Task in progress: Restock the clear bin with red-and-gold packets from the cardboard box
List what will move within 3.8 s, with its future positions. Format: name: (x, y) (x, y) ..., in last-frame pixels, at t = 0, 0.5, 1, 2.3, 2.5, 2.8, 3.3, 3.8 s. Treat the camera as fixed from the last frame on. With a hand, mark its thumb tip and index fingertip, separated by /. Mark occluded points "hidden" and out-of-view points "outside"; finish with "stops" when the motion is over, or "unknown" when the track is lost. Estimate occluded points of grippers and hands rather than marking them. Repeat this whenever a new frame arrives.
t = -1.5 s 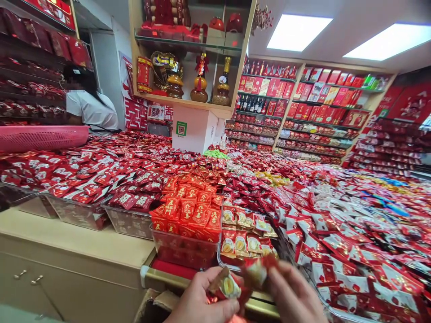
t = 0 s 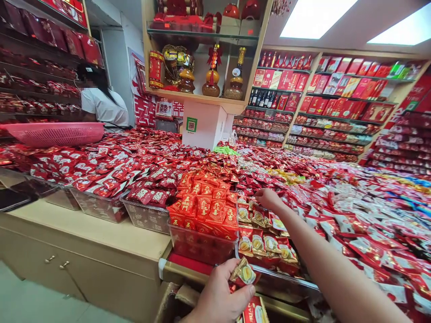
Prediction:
handful of red-and-gold packets: (247, 287) (248, 294) (245, 313) outside outside outside stops
red-and-gold candy packet: hidden hidden hidden (288, 306) outside (327, 276) (303, 248) (292, 250)
left hand: (256, 289)/(261, 268) (261, 290)/(260, 271) (270, 309)/(262, 276) outside/(272, 300) outside outside/(266, 299) stops
right hand: (253, 197)/(256, 200) (251, 208)/(255, 209) (255, 290)/(248, 271) (299, 300)/(300, 307) outside (351, 287)/(337, 278) (319, 246)/(311, 250) (304, 249)/(295, 249)

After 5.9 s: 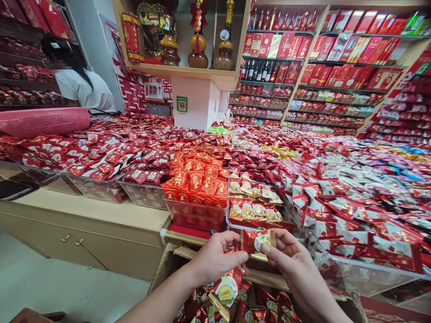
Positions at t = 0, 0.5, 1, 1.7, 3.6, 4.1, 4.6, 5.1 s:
handful of red-and-gold packets: (226, 288) (225, 282) (228, 275) (226, 280) hidden hidden (228, 245) (224, 227)
red-and-gold candy packet: (258, 241) (255, 253) (274, 186) (268, 192) stops
left hand: (254, 256)/(256, 246) (250, 248)/(245, 252) (245, 242)/(243, 241) (248, 247)/(244, 245) unknown
right hand: (266, 242)/(267, 235) (262, 258)/(259, 250) (273, 176)/(276, 179) (265, 188)/(269, 189) (271, 144)/(271, 149) (262, 147)/(267, 151) (262, 151)/(264, 153) (235, 253)/(231, 233)

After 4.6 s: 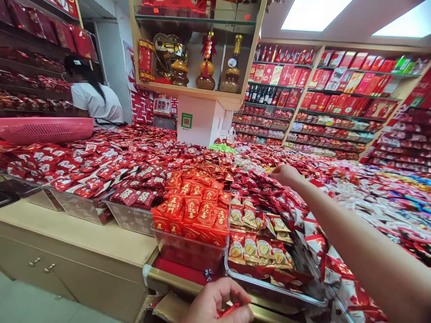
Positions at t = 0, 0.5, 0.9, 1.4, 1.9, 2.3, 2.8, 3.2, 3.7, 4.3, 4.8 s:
handful of red-and-gold packets: (229, 311) (225, 285) (227, 293) (230, 303) (231, 308) (233, 308) (233, 310) (234, 311) (235, 314) stops
red-and-gold candy packet: hidden (242, 295) (252, 305) (271, 190) (260, 201) stops
left hand: (252, 308)/(249, 301) (230, 281)/(225, 258) (253, 297)/(253, 302) (252, 300)/(249, 294) (254, 308)/(253, 303) (254, 310)/(254, 305) (255, 312)/(256, 307) (255, 312)/(256, 308) (258, 317)/(257, 313) stops
right hand: (269, 175)/(271, 178) outside/(232, 290) (259, 313)/(256, 311) (274, 191)/(273, 192) (262, 200)/(266, 200) (261, 201)/(264, 202) (262, 227)/(262, 218) (263, 235)/(262, 225) (265, 226)/(267, 229) (254, 226)/(247, 210) (257, 228)/(250, 208)

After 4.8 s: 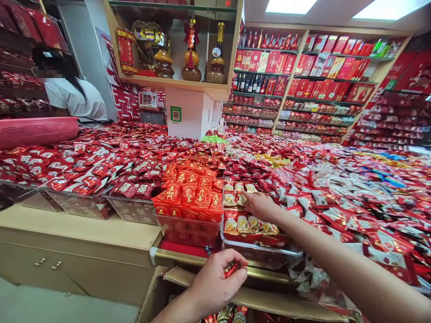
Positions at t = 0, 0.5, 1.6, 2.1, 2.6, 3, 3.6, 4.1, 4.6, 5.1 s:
red-and-gold candy packet: hidden hidden (249, 260) (246, 259) (252, 255) (277, 223) (275, 223) hidden hidden hidden
left hand: (247, 270)/(248, 269) (241, 266)/(245, 255) (248, 264)/(247, 257) (244, 260)/(237, 237) (240, 256)/(235, 236) (246, 262)/(243, 248) (249, 266)/(247, 257) (250, 268)/(248, 262) (243, 260)/(244, 249) (253, 274)/(254, 272)
right hand: (247, 207)/(240, 191) (248, 203)/(245, 192) (261, 267)/(257, 264) (257, 285)/(256, 259) (268, 267)/(260, 257) (282, 217)/(282, 222) (281, 219)/(280, 227) (233, 224)/(230, 220) (234, 219)/(235, 218) (237, 226)/(233, 214)

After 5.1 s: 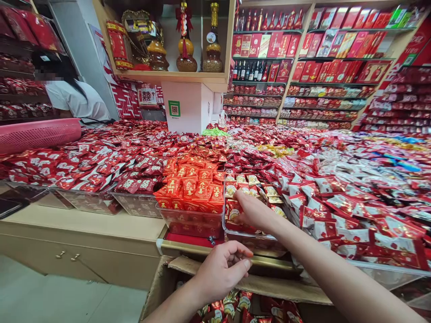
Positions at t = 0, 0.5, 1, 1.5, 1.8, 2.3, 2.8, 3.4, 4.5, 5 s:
red-and-gold candy packet: hidden hidden hidden hidden hidden (234, 216) (235, 207) (233, 225) (241, 193) (247, 192)
left hand: (252, 262)/(254, 259) (253, 264)/(253, 261) (254, 266)/(254, 262) (254, 265)/(254, 262) (254, 267)/(255, 263) (254, 266)/(255, 263) (253, 262)/(252, 256) (238, 236)/(242, 237) (251, 269)/(254, 267) (252, 271)/(256, 271)
right hand: (238, 217)/(234, 205) (240, 216)/(239, 217) (248, 211)/(233, 210) (240, 215)/(233, 212) (237, 210)/(238, 212) (239, 222)/(234, 218) (240, 198)/(242, 195) (243, 250)/(234, 245) (241, 199)/(244, 190) (256, 188)/(252, 193)

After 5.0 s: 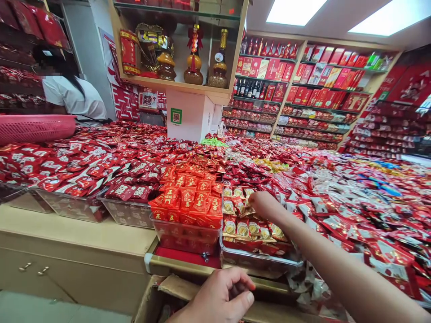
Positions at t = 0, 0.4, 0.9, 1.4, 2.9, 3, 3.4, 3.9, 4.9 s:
right hand: (256, 203)/(252, 208) (257, 194)/(259, 194) (258, 195)/(258, 192) (260, 204)/(263, 202) (263, 180)/(264, 181) (262, 183)/(263, 184) (255, 197)/(257, 196) unknown

